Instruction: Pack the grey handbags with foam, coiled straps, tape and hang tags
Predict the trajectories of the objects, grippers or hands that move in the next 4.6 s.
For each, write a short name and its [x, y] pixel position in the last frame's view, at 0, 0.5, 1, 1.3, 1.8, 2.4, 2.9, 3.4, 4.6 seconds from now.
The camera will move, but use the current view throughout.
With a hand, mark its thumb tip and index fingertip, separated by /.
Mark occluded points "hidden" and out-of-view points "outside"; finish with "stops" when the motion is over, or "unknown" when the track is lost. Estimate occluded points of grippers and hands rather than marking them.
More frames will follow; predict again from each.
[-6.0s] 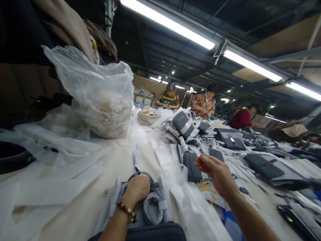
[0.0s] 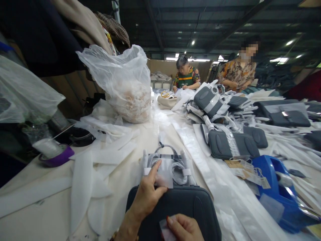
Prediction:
translucent plastic wrapping strip: [165, 175] [167, 188] [167, 190] [165, 196] [165, 208] [167, 208] [167, 211] [168, 220] [166, 216]
left hand: [163, 186]/[162, 161] [164, 203]/[171, 196] [154, 205]/[162, 186] [156, 204]/[164, 186] [158, 205]/[167, 206] [159, 216]/[165, 219] [166, 221]/[172, 198] outside/[171, 198] outside/[170, 197]

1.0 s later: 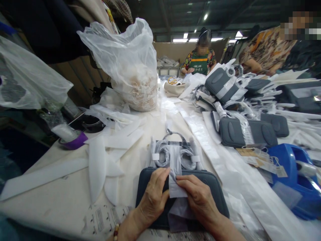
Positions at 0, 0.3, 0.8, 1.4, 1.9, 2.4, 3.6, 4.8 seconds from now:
translucent plastic wrapping strip: [176, 173] [174, 178] [174, 188] [176, 188] [175, 191] [177, 199] [175, 195] [176, 172]
left hand: [163, 185]/[171, 169] [165, 184]/[173, 169] [167, 185]/[175, 186] [168, 194]/[174, 198] [174, 199]/[180, 180] [177, 222]/[179, 180] [176, 217]/[178, 179] [176, 212]/[180, 200]
right hand: [185, 184]/[176, 186] [183, 193]/[175, 199] [183, 216]/[173, 223] [183, 220]/[174, 221] [191, 232]/[180, 229] outside [187, 234]/[177, 238] [182, 185]/[179, 194]

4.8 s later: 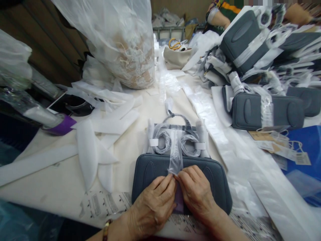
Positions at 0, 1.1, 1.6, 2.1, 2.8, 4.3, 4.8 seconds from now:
translucent plastic wrapping strip: [176, 161] hidden [176, 171] [176, 171] [178, 178] hidden hidden
right hand: [182, 176]/[178, 184] outside outside unknown

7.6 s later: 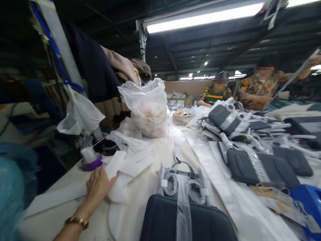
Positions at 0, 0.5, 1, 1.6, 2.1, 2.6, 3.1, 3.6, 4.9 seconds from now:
brown hang tag with string: hidden hidden [261, 193] [281, 184] [258, 200] [251, 237] [208, 198] hidden hidden
left hand: [115, 173]/[106, 166] [181, 162]/[183, 159] unknown

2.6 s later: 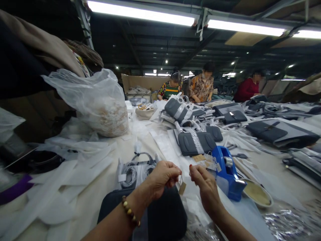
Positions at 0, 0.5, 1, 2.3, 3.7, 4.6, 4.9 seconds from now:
brown hang tag with string: [182, 188] [160, 175] hidden hidden [147, 153] [148, 142] [151, 146]
left hand: [181, 174]/[179, 176] [157, 174]/[156, 174] [148, 146]/[149, 147] [149, 156]/[149, 158] [147, 148]/[149, 149] [143, 139]/[145, 142] [148, 155]/[146, 144]
right hand: [187, 166]/[188, 175] [160, 172]/[162, 174] [153, 142]/[155, 145] [154, 151]/[155, 150] [146, 147]/[148, 145] [147, 152]/[146, 149] [149, 144]/[149, 150]

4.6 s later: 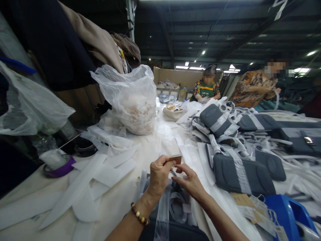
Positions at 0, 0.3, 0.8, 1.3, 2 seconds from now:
brown hang tag with string: [175, 160] [177, 162] [178, 171] stops
long white foam strip: [76, 187] [76, 187] [76, 187] [125, 210] outside
left hand: [173, 163]/[175, 166] [173, 177]/[172, 161] [127, 161]/[126, 151] unknown
right hand: [174, 176]/[172, 169] [177, 165]/[175, 171] unknown

